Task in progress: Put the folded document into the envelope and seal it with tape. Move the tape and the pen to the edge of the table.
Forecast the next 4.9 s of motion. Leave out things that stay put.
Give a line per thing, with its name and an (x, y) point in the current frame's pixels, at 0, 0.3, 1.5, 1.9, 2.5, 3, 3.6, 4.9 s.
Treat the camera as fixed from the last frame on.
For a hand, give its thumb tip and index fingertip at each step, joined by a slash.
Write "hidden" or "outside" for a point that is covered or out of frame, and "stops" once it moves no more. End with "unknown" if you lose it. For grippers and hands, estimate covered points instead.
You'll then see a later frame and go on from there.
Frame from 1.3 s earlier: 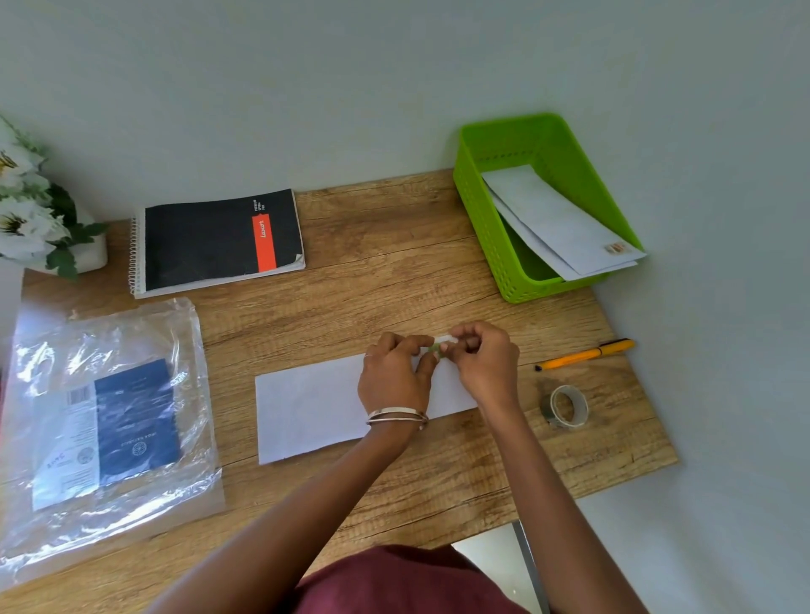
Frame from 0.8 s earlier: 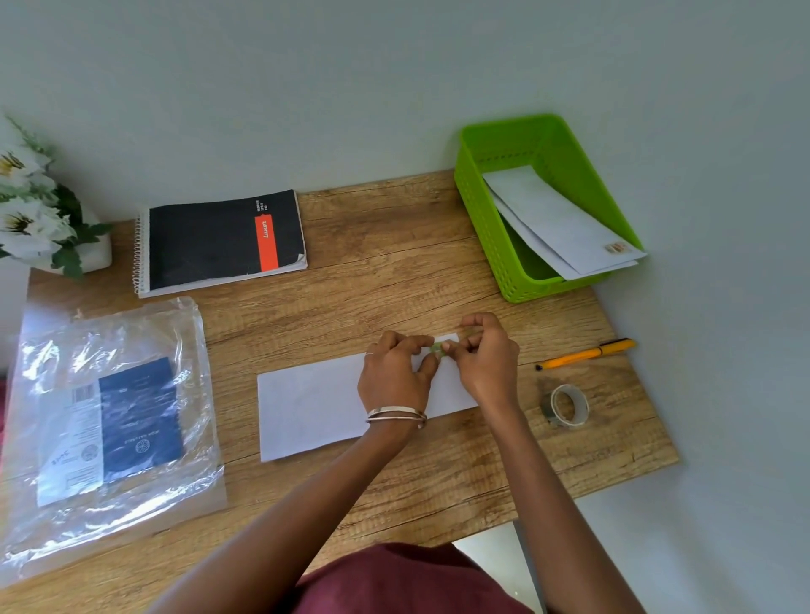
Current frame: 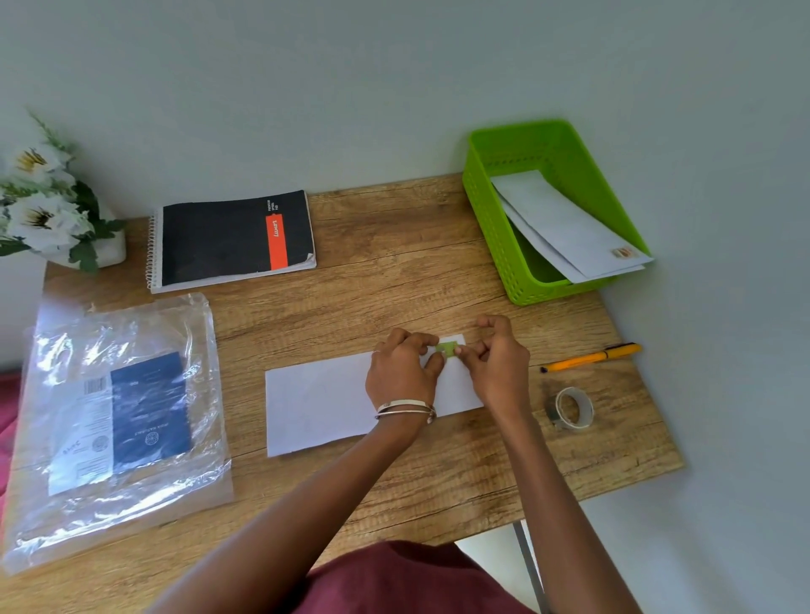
white envelope with green stamp: (372, 394) (372, 394) (372, 394) (372, 394) (372, 391) (373, 357) (422, 310) (536, 278)
left hand: (441, 350)/(437, 338) (440, 355)/(434, 336) (431, 363)/(432, 347) (428, 361)/(429, 345) (291, 401)/(254, 376) (267, 335)/(276, 325) (301, 241)/(304, 223) (477, 303)/(476, 292)
right hand: (459, 346)/(477, 320) (450, 337)/(478, 313) (443, 339)/(483, 308) (456, 331)/(482, 313) (456, 383)/(476, 361) (469, 348)/(475, 356) (535, 343)/(537, 321) (633, 251)/(655, 257)

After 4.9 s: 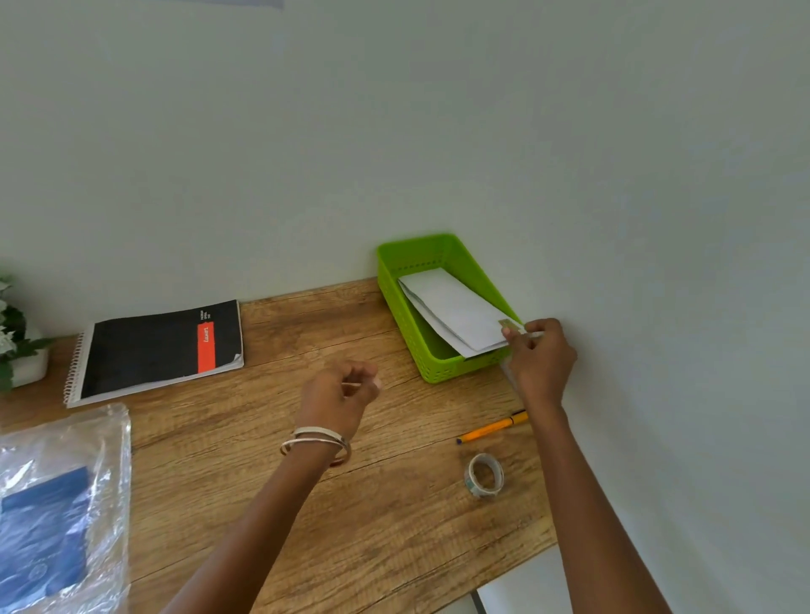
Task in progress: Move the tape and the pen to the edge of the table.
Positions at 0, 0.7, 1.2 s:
white envelope with green stamp: (439, 357) (462, 309) (462, 309)
roll of clear tape: (483, 475) (461, 460) (473, 434)
left hand: (380, 381)/(379, 372) (476, 473)/(456, 437) (490, 448)/(463, 412)
right hand: (504, 326)/(523, 330) (502, 414)/(516, 432) (510, 432)/(514, 426)

